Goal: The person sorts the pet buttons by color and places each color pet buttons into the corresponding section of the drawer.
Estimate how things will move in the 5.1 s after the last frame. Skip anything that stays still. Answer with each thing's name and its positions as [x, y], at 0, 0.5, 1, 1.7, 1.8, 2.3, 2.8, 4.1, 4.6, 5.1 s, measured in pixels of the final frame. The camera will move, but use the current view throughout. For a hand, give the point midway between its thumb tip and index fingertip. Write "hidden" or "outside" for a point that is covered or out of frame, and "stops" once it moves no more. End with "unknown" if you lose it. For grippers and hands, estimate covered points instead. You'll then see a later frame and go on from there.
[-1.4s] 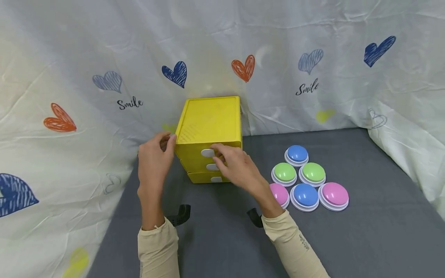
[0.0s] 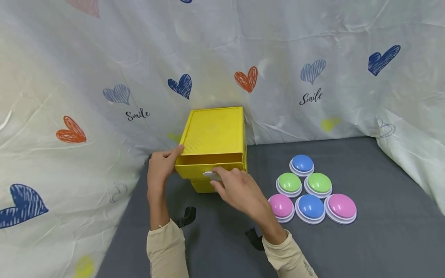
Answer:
yellow top drawer with white handle: [210, 166] [210, 167] [210, 171] [209, 176] [209, 178] [208, 179] [208, 183] stops
right hand: [199, 177] [200, 184] [201, 192] [200, 205] [200, 206] [200, 213] [199, 221] [264, 184] [256, 206] [260, 201]

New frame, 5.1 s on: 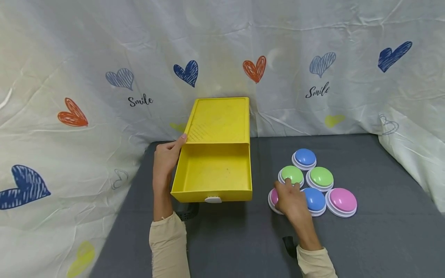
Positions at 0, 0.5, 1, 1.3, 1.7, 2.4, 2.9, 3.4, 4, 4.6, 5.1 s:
pink pet button: [282, 199] [282, 198] [282, 192] [283, 189] [283, 186] [284, 180] [280, 174] [259, 166] [232, 166] [213, 169] [201, 176]
right hand: [263, 193] [261, 194] [261, 187] [262, 185] [262, 183] [265, 175] [262, 169] [241, 162] [213, 165] [195, 167] [184, 178]

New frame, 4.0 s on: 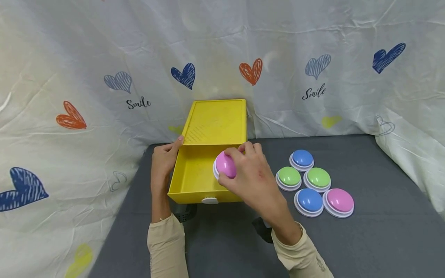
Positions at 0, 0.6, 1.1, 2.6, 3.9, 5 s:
pink pet button: [228, 167] [210, 170] [198, 178] stops
right hand: [210, 166] [192, 168] [180, 179] [196, 167] [268, 158] [308, 170]

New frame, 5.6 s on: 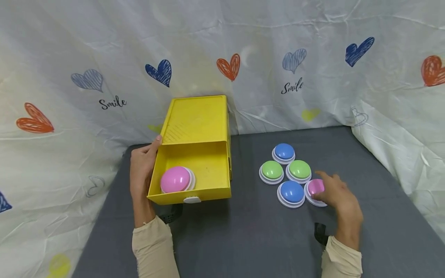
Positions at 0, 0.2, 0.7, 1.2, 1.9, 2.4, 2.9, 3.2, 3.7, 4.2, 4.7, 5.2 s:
pink pet button: [319, 192] [318, 192] [318, 191] [321, 192] [324, 184] [313, 180] [303, 176] [297, 176] [287, 171] [271, 166] [250, 163] [231, 159]
right hand: [298, 182] [297, 185] [298, 187] [301, 187] [306, 176] [297, 172] [286, 169] [279, 169] [269, 165] [253, 160] [232, 158] [213, 156]

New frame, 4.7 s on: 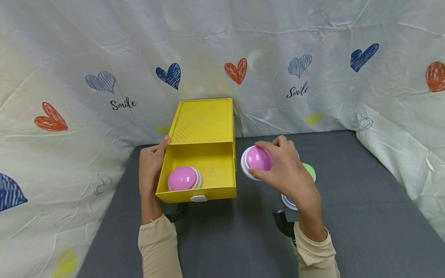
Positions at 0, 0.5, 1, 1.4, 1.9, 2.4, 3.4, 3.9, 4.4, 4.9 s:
yellow top drawer with white handle: [197, 173] [197, 173] [197, 173] [197, 173] [197, 173] [197, 173] [198, 170] [202, 158] [202, 150] [202, 149]
pink pet button: [257, 162] [239, 159] [221, 162] [215, 168] [216, 175] [217, 173] [217, 173] [217, 173] hidden hidden
right hand: [239, 158] [221, 156] [202, 161] [193, 166] [196, 176] [197, 163] [187, 190] [192, 167] [191, 151] [193, 150]

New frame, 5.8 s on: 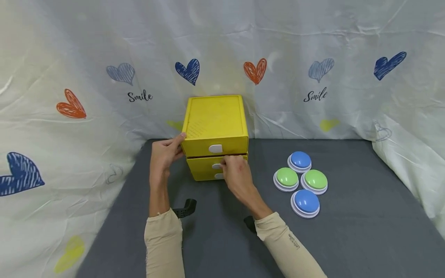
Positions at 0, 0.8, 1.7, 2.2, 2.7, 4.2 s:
yellow middle drawer with white handle: [216, 164] [217, 171] [217, 176] stops
right hand: [207, 163] [209, 178] [211, 192] [207, 194] [235, 178] [287, 199]

